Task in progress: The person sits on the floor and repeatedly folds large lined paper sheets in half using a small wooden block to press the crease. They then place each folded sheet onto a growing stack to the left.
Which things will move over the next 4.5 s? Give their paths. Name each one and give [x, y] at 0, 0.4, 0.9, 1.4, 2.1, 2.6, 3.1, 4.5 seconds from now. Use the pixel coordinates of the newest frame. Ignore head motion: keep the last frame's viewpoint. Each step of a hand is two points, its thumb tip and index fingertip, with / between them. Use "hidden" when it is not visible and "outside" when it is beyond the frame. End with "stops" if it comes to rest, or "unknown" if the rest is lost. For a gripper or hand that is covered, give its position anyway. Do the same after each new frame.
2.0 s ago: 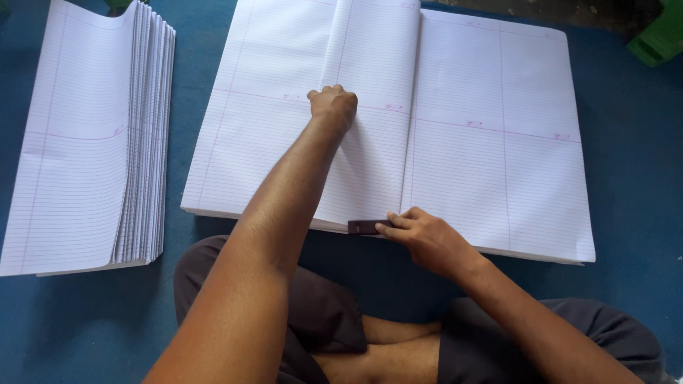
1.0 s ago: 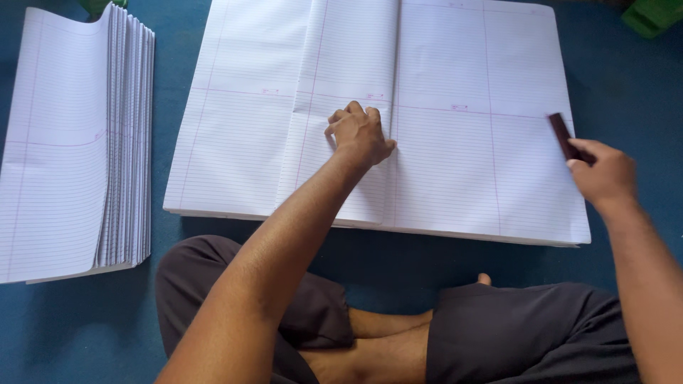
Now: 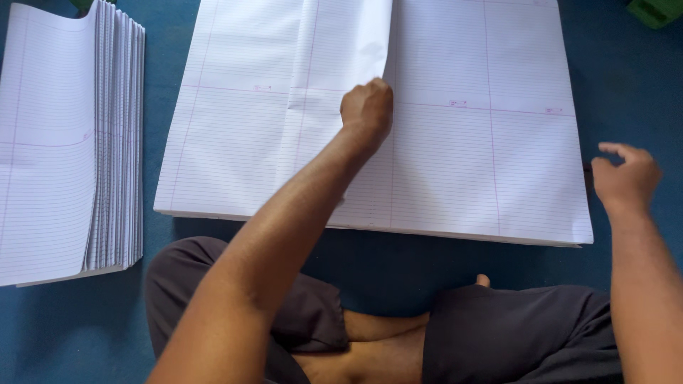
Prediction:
folded lined paper sheets: [339, 96] [356, 89] [371, 84] [364, 89] [211, 86] [80, 127] [80, 153] [65, 144]
left hand: [377, 101]/[375, 98] [376, 44]/[381, 40] [330, 65]/[332, 56] [316, 110]/[303, 95] [133, 93]/[128, 66] outside outside [126, 127]/[103, 99]
right hand: [600, 163]/[605, 151] [472, 111]/[473, 102] [404, 97]/[390, 109] [373, 119]/[384, 112] [204, 108]/[217, 94] [51, 155]/[71, 134] [50, 191]/[75, 168] [136, 130]/[141, 114]

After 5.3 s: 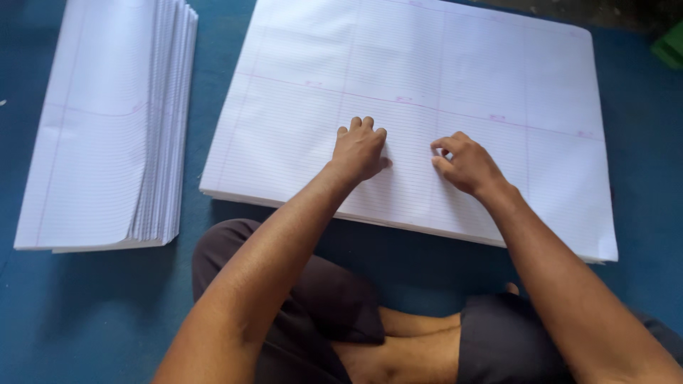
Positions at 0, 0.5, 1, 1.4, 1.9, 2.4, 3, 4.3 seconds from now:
left hand: [387, 166]/[378, 144] [452, 170]/[464, 163] [519, 212]/[516, 191] [523, 218]/[522, 184] [526, 219]/[526, 183] [569, 210]/[572, 194] [572, 144]/[560, 154] [592, 102]/[563, 106]
right hand: [437, 161]/[435, 152] [551, 190]/[546, 176] [604, 217]/[617, 217] [607, 224]/[615, 225] [615, 224]/[608, 237] [620, 243]/[629, 264] [583, 239]/[593, 247] [589, 252]/[604, 261]

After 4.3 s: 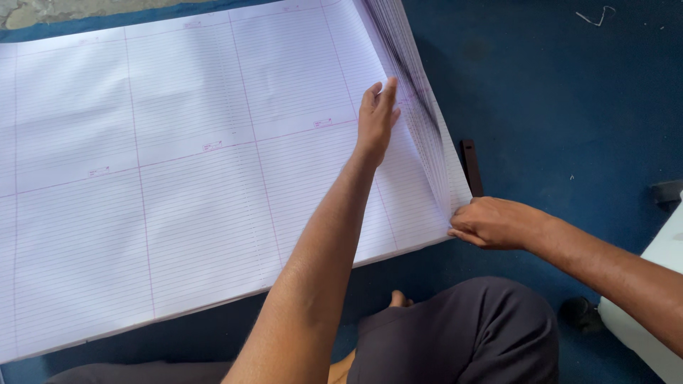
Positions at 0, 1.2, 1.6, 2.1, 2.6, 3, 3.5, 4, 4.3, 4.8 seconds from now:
left hand: [389, 81]/[380, 85] [417, 97]/[400, 87] [413, 97]/[400, 85] [405, 104]/[391, 83] [414, 98]/[405, 93] [405, 100]/[406, 103] [402, 98]/[405, 103] [390, 86]/[366, 74] [400, 87]/[380, 76] [450, 226]/[447, 222]
right hand: [450, 235]/[468, 236] [448, 235]/[466, 238] [449, 234]/[465, 238] [449, 235]/[465, 238] [450, 234]/[468, 238] [449, 234]/[465, 233] [431, 162]/[449, 145] [443, 146]/[444, 145] [446, 151]/[448, 142] [457, 175]/[454, 153]

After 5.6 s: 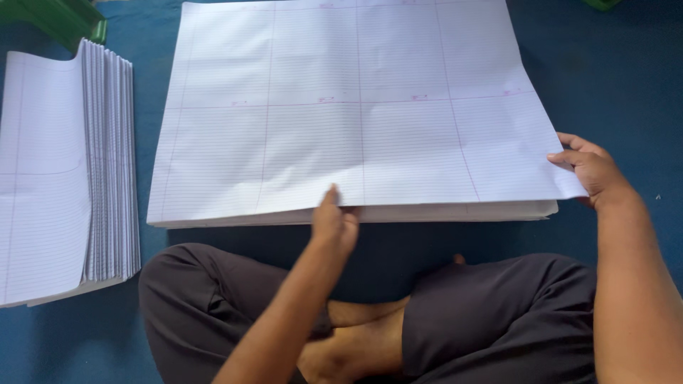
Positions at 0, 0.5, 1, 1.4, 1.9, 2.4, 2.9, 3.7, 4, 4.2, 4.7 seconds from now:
large lined paper sheets: [357, 102] [356, 102] [352, 101] [352, 100] [365, 99] [416, 95] [408, 94] [372, 95] [360, 96] [354, 100] [330, 98]
left hand: [332, 187]/[340, 182] [185, 182]/[192, 181] [150, 157]/[153, 172] [164, 140]/[154, 143] [172, 142]/[169, 149] [225, 143]/[226, 151] [242, 146]/[244, 154] [295, 112]/[289, 124] [298, 107]/[297, 112] [282, 109]/[278, 110] [248, 112]/[241, 116]
right hand: [551, 157]/[551, 139] [538, 159]/[538, 149] [540, 124]/[540, 126] [527, 114]/[536, 114] [548, 116]/[553, 123] [579, 75]/[583, 87] [487, 56]/[497, 58] [317, 129]/[322, 131] [291, 129]/[304, 133] [296, 118]/[313, 123] [385, 88]/[407, 73]

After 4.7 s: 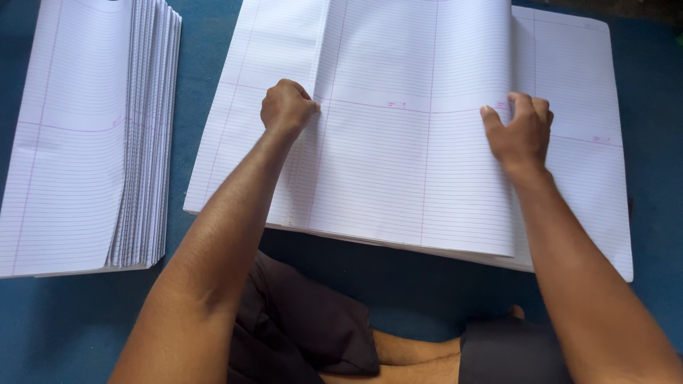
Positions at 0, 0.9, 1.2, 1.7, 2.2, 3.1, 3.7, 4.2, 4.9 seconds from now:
dark wooden block: [632, 210] [632, 210] [632, 210] [632, 210] [632, 210] [632, 223] [665, 178] [508, 157] [507, 139]
left hand: [318, 106]/[309, 108] [315, 110]/[290, 89] [309, 111]/[288, 90] [301, 104]/[298, 87] [354, 126]/[330, 111] [357, 114]/[384, 99] [387, 159]/[376, 104] [386, 159]/[377, 104] [385, 156]/[379, 99]
right hand: [483, 112]/[511, 99] [499, 117]/[515, 96] [492, 120]/[511, 95] [478, 128]/[505, 96] [525, 127]/[542, 111] [623, 240]/[634, 230] [650, 195]/[677, 177] [514, 187]/[503, 153] [528, 167]/[505, 148]

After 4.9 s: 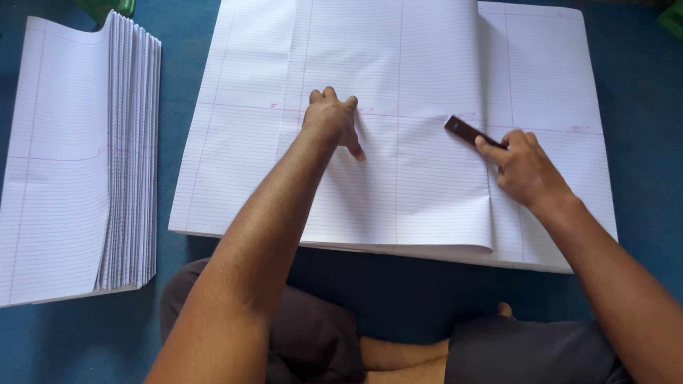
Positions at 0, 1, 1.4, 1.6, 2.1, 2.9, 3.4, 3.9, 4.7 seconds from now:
dark wooden block: [476, 139] [476, 10] outside [479, 8] [470, 84] [467, 241] [473, 257] [555, 155] [553, 162]
left hand: [359, 164]/[350, 108] [363, 154]/[353, 103] [362, 154]/[353, 102] [362, 155]/[354, 103] [363, 159]/[353, 105] [361, 165]/[349, 112] [363, 164]/[347, 113] [363, 163]/[347, 110] [276, 136]/[275, 134]
right hand: [501, 164]/[478, 146] [494, 46]/[481, 21] [494, 28]/[483, 2] [488, 35]/[484, 17] [494, 102]/[475, 86] [493, 244]/[473, 235] [503, 264]/[482, 244] [552, 175]/[558, 155] [480, 139]/[504, 126]

